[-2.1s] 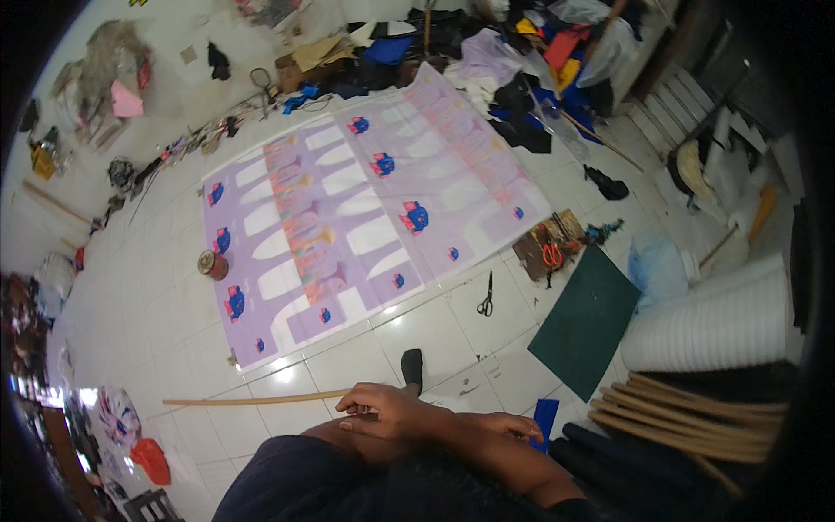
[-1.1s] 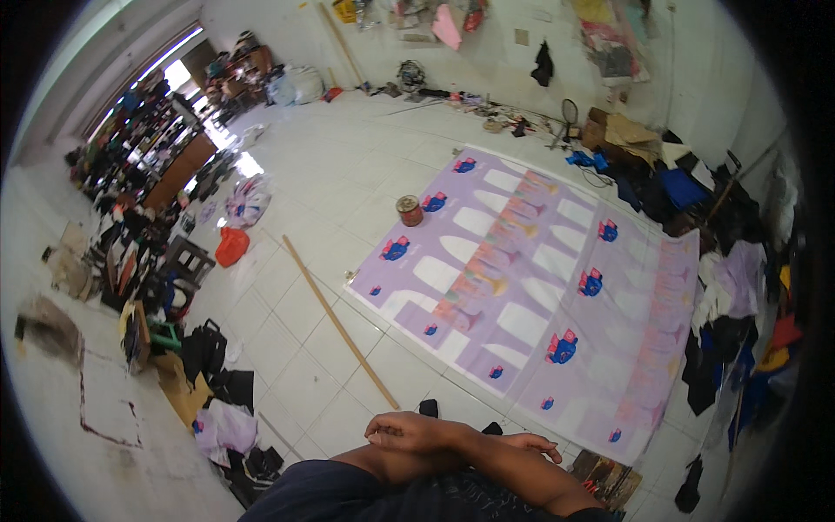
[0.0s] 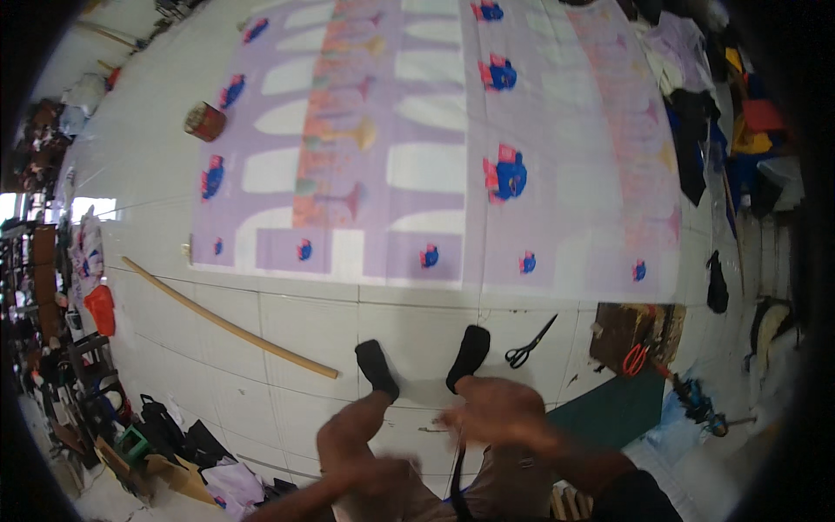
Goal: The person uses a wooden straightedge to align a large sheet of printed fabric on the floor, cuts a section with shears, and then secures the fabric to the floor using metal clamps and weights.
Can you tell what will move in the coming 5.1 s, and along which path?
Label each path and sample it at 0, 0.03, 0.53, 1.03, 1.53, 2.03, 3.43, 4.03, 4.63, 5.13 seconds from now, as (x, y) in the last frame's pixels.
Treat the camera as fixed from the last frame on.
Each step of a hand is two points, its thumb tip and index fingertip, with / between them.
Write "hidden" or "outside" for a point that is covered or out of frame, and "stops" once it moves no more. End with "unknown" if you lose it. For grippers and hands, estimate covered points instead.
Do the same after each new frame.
lilac printed fabric sheet: (428, 117) (428, 117) (428, 117) (428, 117) (428, 117) (428, 117) (428, 117) (437, 159) (436, 151) (432, 142)
left hand: (400, 446)/(400, 431) (406, 418)/(407, 402) (393, 260)/(393, 256) (395, 251)/(398, 245) (393, 259)/(394, 257) (376, 244)/(374, 241) (288, 293)/(285, 301) (309, 273)/(306, 278) (308, 265)/(311, 273) (303, 269)/(307, 276)
right hand: (462, 425)/(453, 407) (452, 394)/(445, 373) (419, 247)/(422, 233) (405, 248)/(413, 238) (401, 261)/(404, 248) (397, 262)/(391, 239) (546, 263)/(549, 282) (561, 240)/(562, 236) (527, 176)/(524, 162) (593, 238)/(590, 227)

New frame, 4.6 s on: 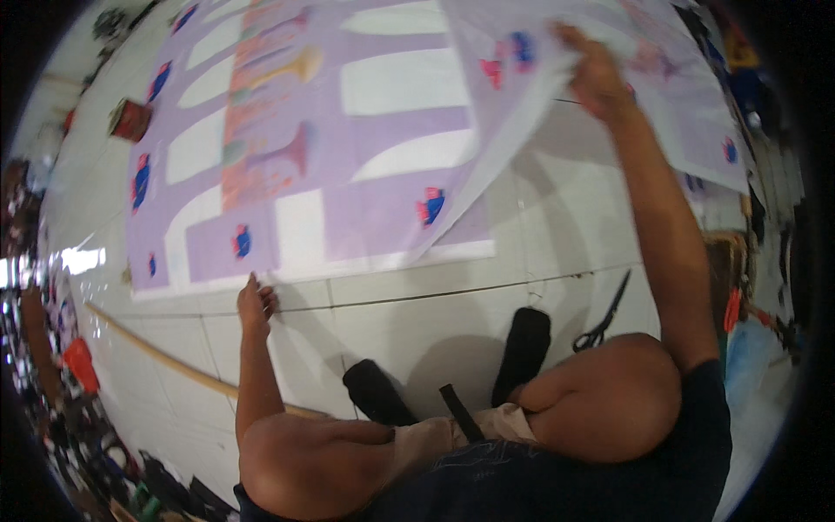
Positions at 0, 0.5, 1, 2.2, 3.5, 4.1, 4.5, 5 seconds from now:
lilac printed fabric sheet: (404, 89) (360, 86) (348, 84) (323, 81) (418, 100) (399, 96) (419, 90) (415, 91)
left hand: (252, 273)/(261, 283) (244, 279)/(253, 289) (254, 271)/(265, 282) (248, 278)/(220, 280) (275, 272)/(247, 257) (280, 272)/(254, 261) (317, 277)/(301, 251) (335, 279)/(323, 251)
right hand: (560, 36)/(545, 25) (655, 147)/(643, 136) (605, 195)/(602, 206) (602, 211)/(609, 224) (548, 240)/(553, 211) (552, 241)/(560, 212) (552, 214)/(561, 184) (527, 158)/(531, 132)

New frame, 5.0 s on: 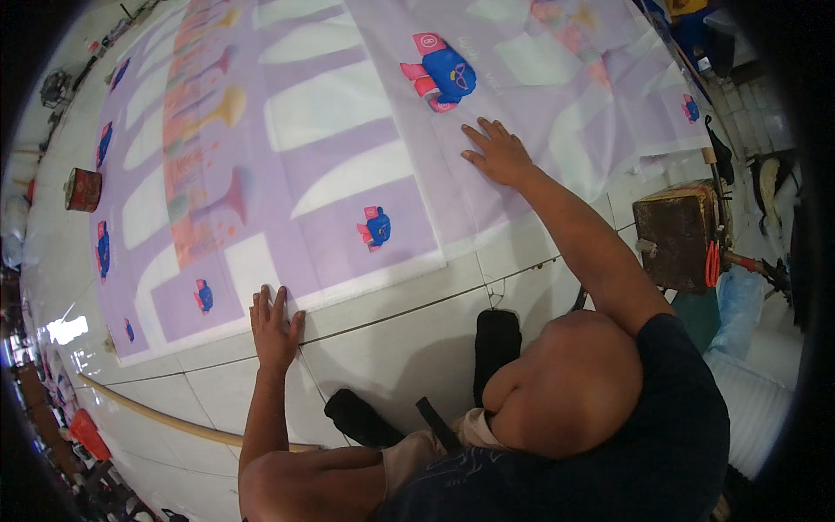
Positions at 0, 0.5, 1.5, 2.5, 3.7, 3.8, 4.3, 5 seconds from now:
lilac printed fabric sheet: (339, 111) (347, 111) (339, 111) (310, 81) (310, 81) (344, 113) (342, 115) (300, 78)
long wooden straightedge: (185, 424) (185, 424) (185, 424) (152, 407) (240, 225) stops
left hand: (298, 315)/(281, 289) (302, 316)/(286, 290) (311, 319)/(295, 296) (228, 402)/(225, 406) (244, 312)/(223, 304) (244, 313)/(221, 304) (253, 313)/(224, 307) (293, 304)/(270, 290)
right hand: (467, 155)/(468, 126) (479, 157)/(483, 128) (484, 261)/(481, 226) (482, 259)/(479, 222) (484, 254)/(478, 222) (479, 261)/(470, 229) (471, 270)/(460, 242) (398, 243)/(373, 210)

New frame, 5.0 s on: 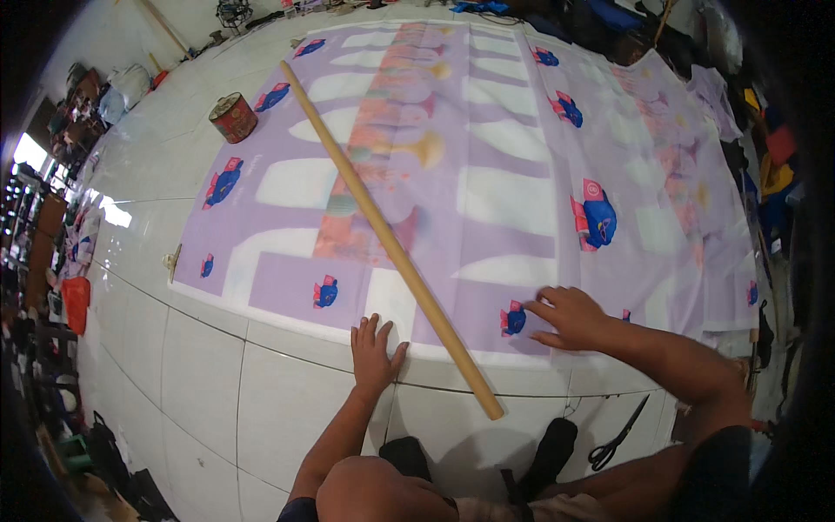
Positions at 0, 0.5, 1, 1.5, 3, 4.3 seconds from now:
long wooden straightedge: (372, 215) (377, 207) (395, 218) (479, 166) (419, 155) (547, 164)
left hand: (403, 345)/(389, 323) (398, 344)/(388, 324) (402, 345)/(390, 324) (391, 344)/(378, 325) (345, 333)/(325, 319) (305, 332)/(291, 327)
right hand: (534, 337)/(527, 304) (446, 327)/(456, 297) (504, 348)/(511, 323) (550, 316)/(561, 294) (507, 242)/(506, 218) (570, 300)/(582, 281)

